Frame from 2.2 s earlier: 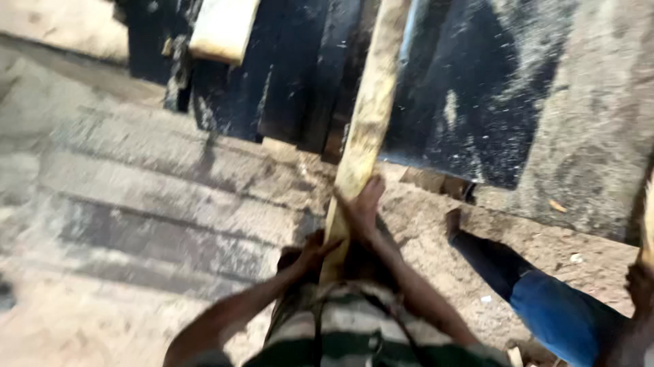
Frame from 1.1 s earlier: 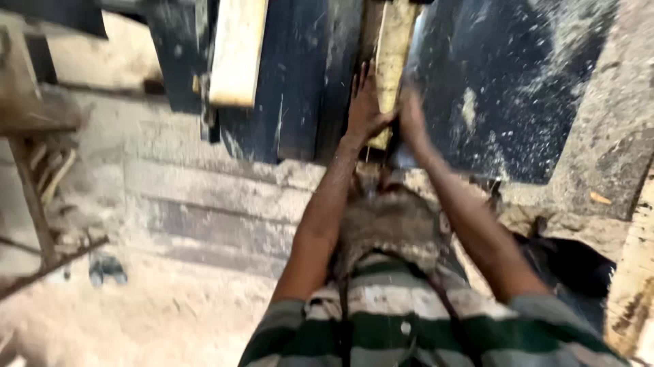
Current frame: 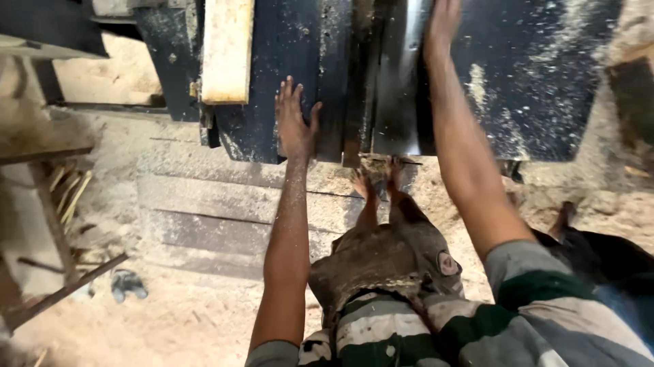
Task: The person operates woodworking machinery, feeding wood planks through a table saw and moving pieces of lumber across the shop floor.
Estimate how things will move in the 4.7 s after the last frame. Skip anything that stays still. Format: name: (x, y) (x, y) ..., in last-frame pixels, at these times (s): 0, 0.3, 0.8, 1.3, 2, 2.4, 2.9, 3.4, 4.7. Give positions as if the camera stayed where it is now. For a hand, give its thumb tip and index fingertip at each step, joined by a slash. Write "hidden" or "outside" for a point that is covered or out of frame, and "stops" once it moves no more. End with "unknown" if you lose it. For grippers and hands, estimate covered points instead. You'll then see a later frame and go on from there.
narrow pale wood plank: outside outside outside outside (379, 287) (370, 283) (384, 269) (404, 232) (392, 200)
left hand: (318, 103)/(299, 85) (317, 99)/(297, 82) (338, 174)/(322, 156) (369, 193)/(369, 188) (384, 362)/(383, 352) (383, 347)/(381, 343) (395, 332)/(391, 323) (399, 302)/(394, 288) (397, 245)/(372, 211)

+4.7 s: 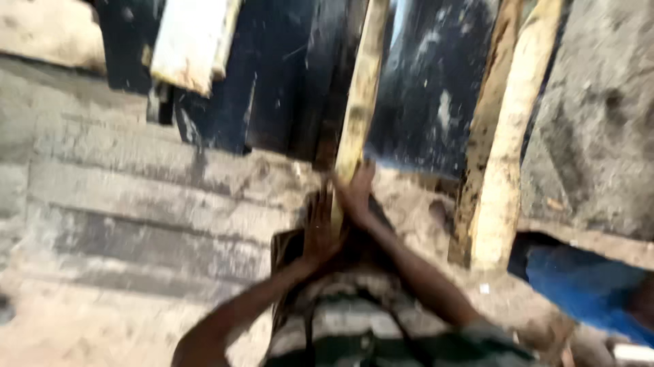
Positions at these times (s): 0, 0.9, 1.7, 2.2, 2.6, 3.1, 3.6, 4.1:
narrow pale wood plank: (361, 102) outside outside outside stops
curved pale timber slab: (508, 127) (508, 127) (508, 127) (508, 127) (526, 117) (511, 94) (489, 141) (433, 113)
left hand: (352, 226)/(328, 190) (367, 110)/(348, 66) (313, 95)/(292, 75) (293, 120)/(276, 101) (280, 183)/(266, 173) (281, 244)/(269, 250) (297, 230)/(294, 228) (381, 164)/(372, 173)
right hand: (329, 177)/(361, 161) (363, 93)/(367, 83) (379, 33)/(376, 32) (405, 54)/(411, 41) outside (461, 176)/(505, 162) (493, 226)/(468, 220) (396, 209)/(383, 195)

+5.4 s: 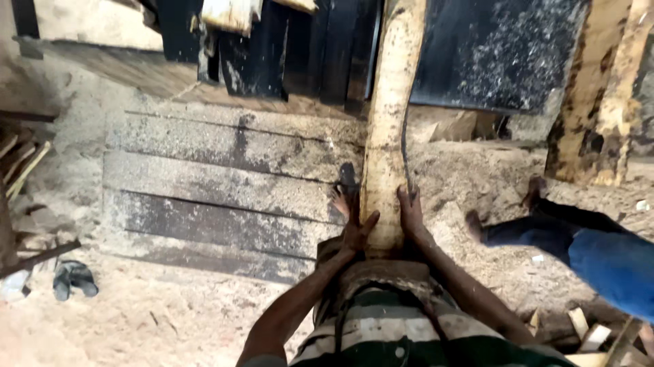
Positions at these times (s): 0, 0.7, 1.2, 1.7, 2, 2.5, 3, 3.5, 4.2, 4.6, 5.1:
curved pale timber slab: (390, 102) (419, 70) (444, 6) outside outside outside outside outside outside (445, 47) (392, 109)
left hand: (377, 213)/(363, 193) (400, 184)/(377, 161) (433, 112)/(407, 82) (429, 36)/(400, 9) (440, 78)/(400, 34) (413, 68)/(411, 37) outside (387, 128)/(380, 120) (388, 169)/(385, 162) (412, 145)/(402, 135) (369, 234)/(362, 218)
right hand: (402, 188)/(403, 183) (422, 157)/(426, 149) (451, 85)/(456, 80) (448, 12)/(456, 9) (451, 23)/(463, 14) (457, 17)/(470, 16) outside outside outside (422, 79)/(476, 37) (364, 196)/(398, 157)

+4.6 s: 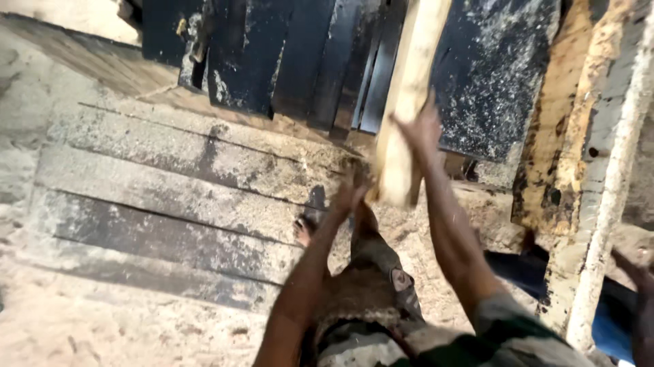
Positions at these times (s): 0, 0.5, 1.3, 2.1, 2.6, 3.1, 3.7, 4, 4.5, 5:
curved pale timber slab: (411, 92) (359, 136) (400, 52) (382, 56) (394, 20) outside outside outside (400, 123) (381, 124)
left hand: (373, 173)/(365, 162) (321, 253)/(316, 237) (381, 136)/(365, 109) (360, 117)/(350, 100) (366, 52)/(362, 43) (372, 14)/(369, 7) (335, 162)/(335, 161) (369, 167)/(366, 167) (371, 208)/(352, 188) (344, 250)/(340, 237)
right hand: (388, 115)/(437, 89) (323, 214)/(359, 182) (367, 104)/(415, 76) (389, 120)/(404, 106) (407, 56)/(402, 59) outside outside (459, 24)/(475, 17) (369, 170)/(419, 139) (342, 212)/(378, 177)

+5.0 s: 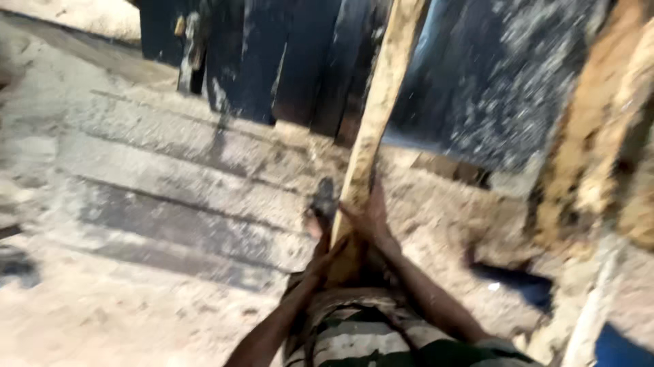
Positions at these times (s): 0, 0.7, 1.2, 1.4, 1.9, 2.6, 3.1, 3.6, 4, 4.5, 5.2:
curved pale timber slab: (375, 117) outside (401, 20) (401, 26) outside outside outside stops
flat smooth pale board: hidden (573, 11) (573, 11) (573, 11) (573, 11) (573, 11) (573, 11) (558, 43) (528, 84) (433, 172) (426, 137)
long dark spacer strip: (361, 82) (361, 82) (361, 82) (361, 82) (361, 82) (361, 82) (361, 82) (361, 82) (361, 82) (342, 101) (296, 76)
left hand: (345, 245)/(341, 232) (405, 137)/(366, 91) (407, 82)/(368, 33) (389, 129)/(362, 83) (364, 104)/(370, 71) (384, 26)/outside (305, 185)/(297, 181) (331, 203)/(322, 193) (322, 180)/(322, 177) (324, 188)/(323, 191) (288, 156)/(266, 152)
right hand: (338, 208)/(373, 172) (369, 93)/(405, 62) (374, 32)/(400, 14) (385, 68)/(411, 45) (414, 63)/(413, 61) outside (446, 54)/(463, 37) (490, 125)/(540, 117) (449, 141)/(500, 140) (419, 272)/(441, 257) (439, 231)/(453, 220)

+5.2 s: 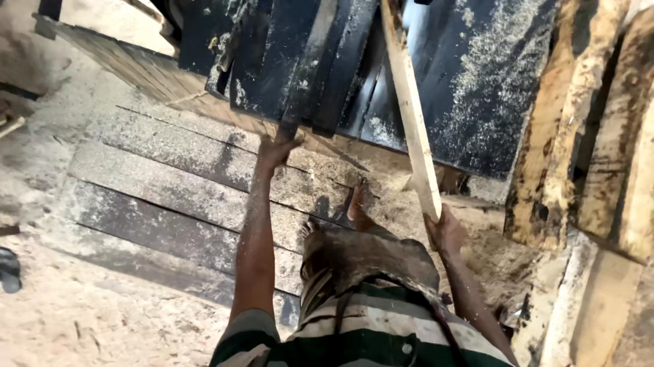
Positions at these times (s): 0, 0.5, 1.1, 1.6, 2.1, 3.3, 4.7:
rough orange timber with dark bark patches: (562, 117) (562, 117) (562, 117) (562, 117) (562, 117) (582, 70) (414, 125)
flat smooth pale board: (411, 107) (451, 43) (515, 23) outside outside outside hidden
long dark spacer strip: (309, 66) (327, 44) (327, 44) (329, 86) (349, 85) (384, 63) (384, 63)
left hand: (296, 138)/(277, 136) (469, 81)/(437, 64) (305, 138)/(281, 117) (319, 185)/(312, 179) (335, 169)/(301, 163) (470, 127)/(464, 135) (359, 249)/(351, 213)
right hand: (426, 214)/(439, 204) (459, 163)/(472, 150) (451, 84)/(462, 71) (338, 172)/(338, 153) (342, 102)/(346, 90) (464, 168)/(447, 153) (382, 205)/(396, 192)

